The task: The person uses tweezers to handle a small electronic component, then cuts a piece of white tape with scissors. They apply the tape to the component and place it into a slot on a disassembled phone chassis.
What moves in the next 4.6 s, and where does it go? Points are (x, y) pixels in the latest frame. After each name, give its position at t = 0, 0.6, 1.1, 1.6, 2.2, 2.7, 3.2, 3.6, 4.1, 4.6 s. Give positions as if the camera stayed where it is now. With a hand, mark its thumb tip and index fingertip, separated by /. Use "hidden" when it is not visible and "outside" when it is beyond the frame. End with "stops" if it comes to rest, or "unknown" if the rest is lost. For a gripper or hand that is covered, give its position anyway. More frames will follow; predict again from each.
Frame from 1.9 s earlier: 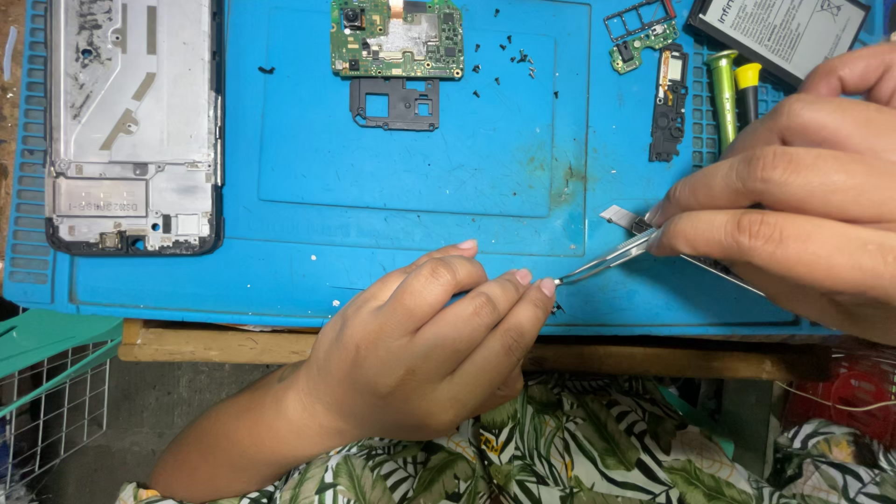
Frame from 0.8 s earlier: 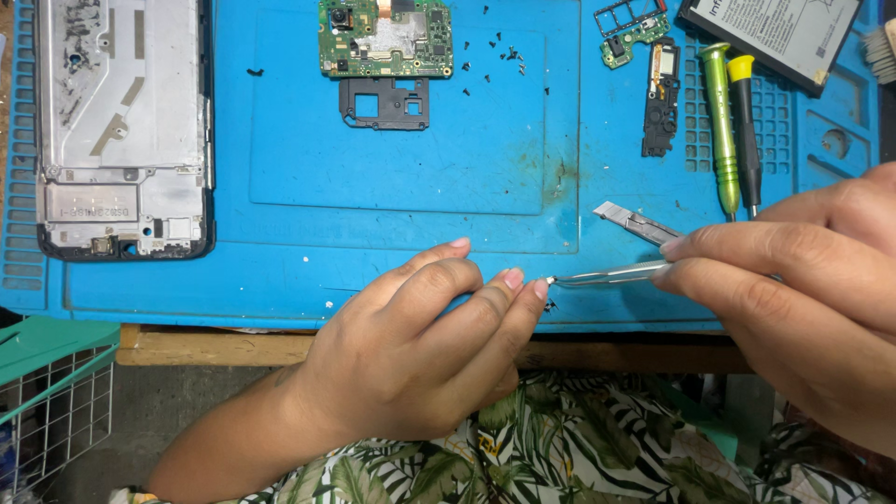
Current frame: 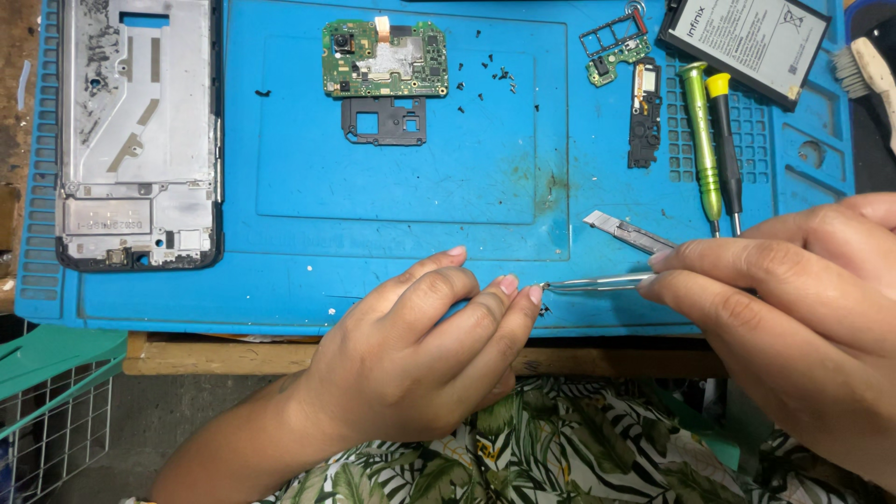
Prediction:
curved metal tweezers: (634, 281) (675, 268) (670, 296) (740, 242) (818, 183) (837, 166) (813, 169) (834, 169) stops
wooden drawer: (469, 358) (469, 358) (469, 358) (469, 358) (469, 358) (469, 358) (469, 358) (469, 358) (467, 369) (469, 380)
left hand: (519, 329)/(533, 293) (520, 326)/(534, 288) (517, 330)/(531, 289) (519, 324)/(533, 287) (515, 332)/(534, 287) (516, 330)/(535, 285) (505, 339)/(536, 290) (416, 408)/(440, 396) (395, 371)/(385, 348) (400, 397)/(380, 394)
right hand: (704, 308)/(659, 278) (726, 296)/(696, 266) (684, 306)/(643, 256) unknown

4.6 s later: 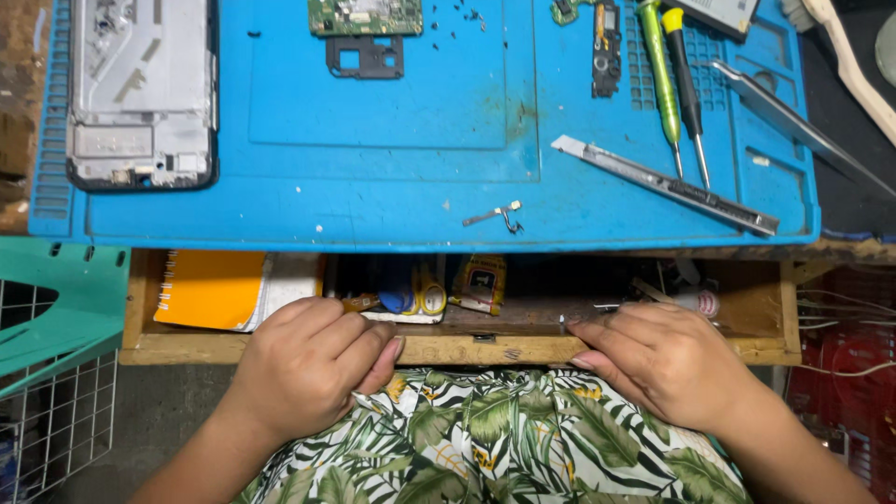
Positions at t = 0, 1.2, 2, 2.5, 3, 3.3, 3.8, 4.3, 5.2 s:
wooden drawer: (462, 333) (481, 371) stops
roll of white masking tape: hidden hidden hidden hidden (609, 267) (605, 274) (595, 280) (621, 360) (683, 376)
left hand: (397, 346)/(378, 343) (530, 240)/(528, 242) (522, 227)/(521, 223) (518, 222)/(518, 218) (517, 226)/(518, 221) (551, 252)/(549, 236) (566, 250)/(564, 232) (584, 426)/(603, 378) (601, 391)/(621, 342)
right hand: (579, 363)/(580, 329) (572, 214)/(570, 180) (562, 217)/(562, 181) (569, 221)/(571, 184) (594, 223)/(602, 185) (572, 285)/(587, 242) (592, 329)/(634, 297) (657, 368)/(663, 324) (706, 428)/(726, 342)

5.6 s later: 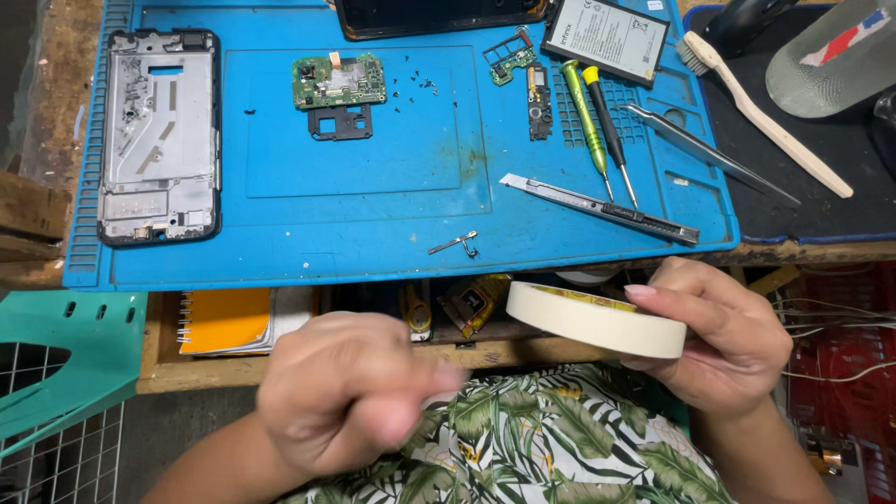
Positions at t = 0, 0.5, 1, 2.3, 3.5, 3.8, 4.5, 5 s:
roll of white masking tape: (596, 316) (623, 331) (581, 351) (557, 371) (553, 374) stops
left hand: (419, 411)/(443, 377) (533, 430)/(550, 402) (506, 356)/(530, 299) (524, 373)/(547, 323) (511, 373)/(556, 332) stops
right hand: (626, 357)/(641, 288) (616, 374)/(622, 296) (635, 378)/(637, 277) (590, 387)/(595, 347) (591, 391)/(594, 360) (592, 367)/(586, 349) (579, 370)/(586, 349) (594, 391)/(591, 365)

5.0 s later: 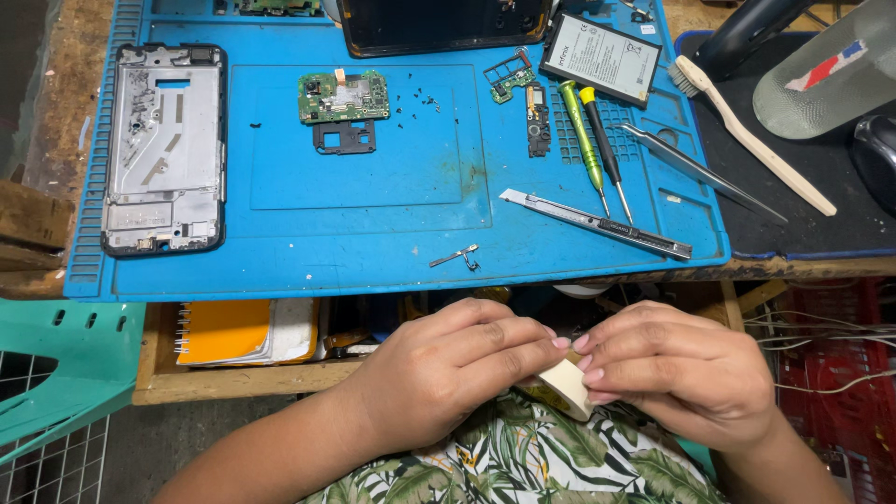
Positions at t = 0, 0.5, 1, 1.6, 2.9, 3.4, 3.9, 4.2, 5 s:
roll of white masking tape: (557, 386) (560, 386) (559, 386) (559, 386) (573, 396) (573, 396) (572, 394) (575, 393) (581, 402)
left hand: (520, 380)/(558, 341) (521, 382)/(560, 340) (526, 380)/(560, 342) (523, 382)/(559, 344) (535, 388)/(559, 358) (534, 392)/(560, 357) (538, 390)/(564, 351) (539, 389)/(564, 350) (587, 482)/(589, 337)
right hand: (598, 400)/(595, 374) (583, 378)/(587, 362) (585, 377)/(593, 366) (598, 397)/(594, 375) (601, 425)/(595, 380) (590, 418)/(594, 387) (587, 411)/(595, 384) (587, 407)/(597, 380) (597, 393)/(616, 371)

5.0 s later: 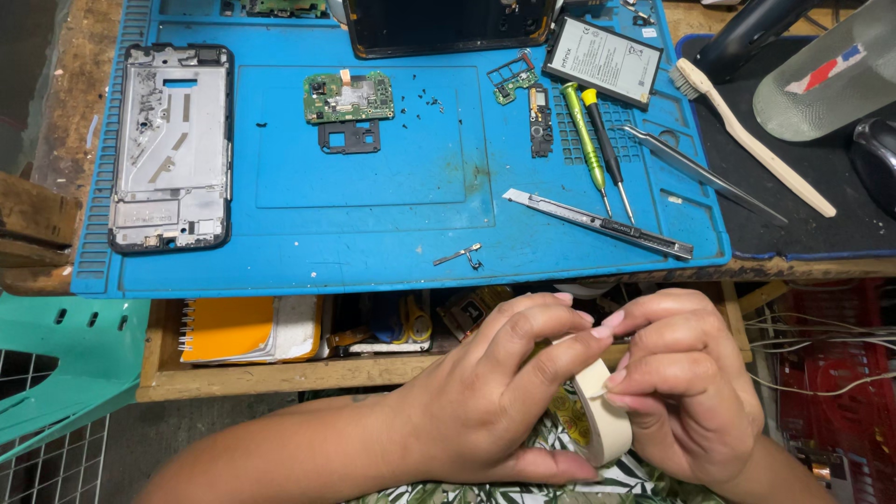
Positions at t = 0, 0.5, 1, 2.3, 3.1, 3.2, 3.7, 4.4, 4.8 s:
roll of white masking tape: (585, 400) (578, 384) (576, 386) (564, 397) (554, 384) (554, 385) (552, 388) (545, 400) (553, 407)
yellow-handled scissors: hidden hidden hidden hidden hidden hidden hidden (656, 316) (721, 397)
left hand: (590, 480)/(593, 335) (564, 455)/(588, 309) (583, 389)/(569, 325) (566, 364)/(566, 337) (583, 430)/(576, 426) (587, 428)/(581, 430) (573, 445)/(569, 428) (544, 355)/(537, 340) (547, 358)/(537, 341)
right hand: (601, 391)/(621, 370) (610, 329)/(630, 320) (598, 347)/(616, 331) (635, 345)/(644, 316) (469, 340)/(417, 315) (459, 338)/(400, 319) (435, 329)/(422, 319) (691, 335)/(694, 311) (710, 394)/(692, 387)

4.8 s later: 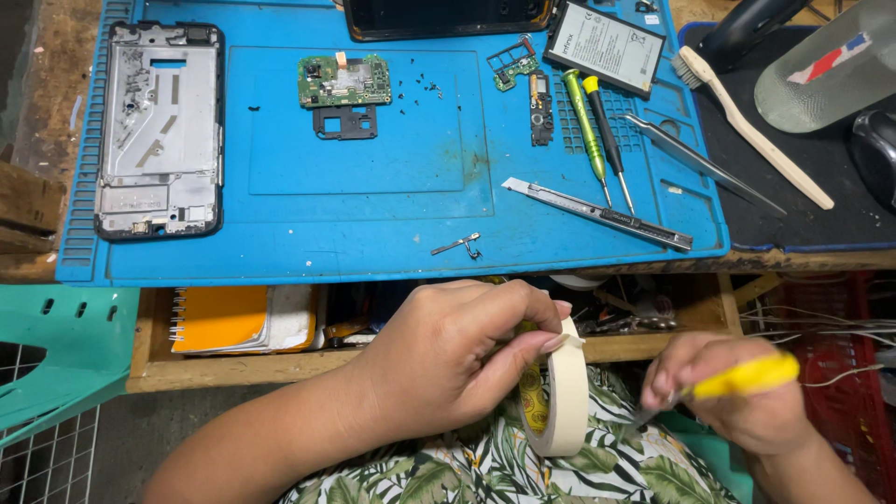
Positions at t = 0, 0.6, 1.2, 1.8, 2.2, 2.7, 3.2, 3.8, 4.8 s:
yellow-handled scissors: (714, 386) (637, 485) (652, 453) (669, 475) (695, 463) (775, 426) (710, 357) (684, 348) (675, 344)
left hand: (549, 345)/(540, 329) (551, 347)/(542, 331) (555, 343)/(545, 326) (561, 348)/(558, 329) (565, 339)/(563, 325) (575, 334)/(574, 321) (575, 321)/(577, 309) (568, 307)/(599, 280) (571, 314)/(603, 294)
right hand: (704, 384)/(686, 376) (670, 495)/(639, 477) (680, 494)/(634, 461) outside/(639, 451) (737, 477)/(685, 437) (826, 483)/(763, 389) (773, 429)/(688, 345) (735, 400)/(656, 342) (727, 396)/(650, 344)

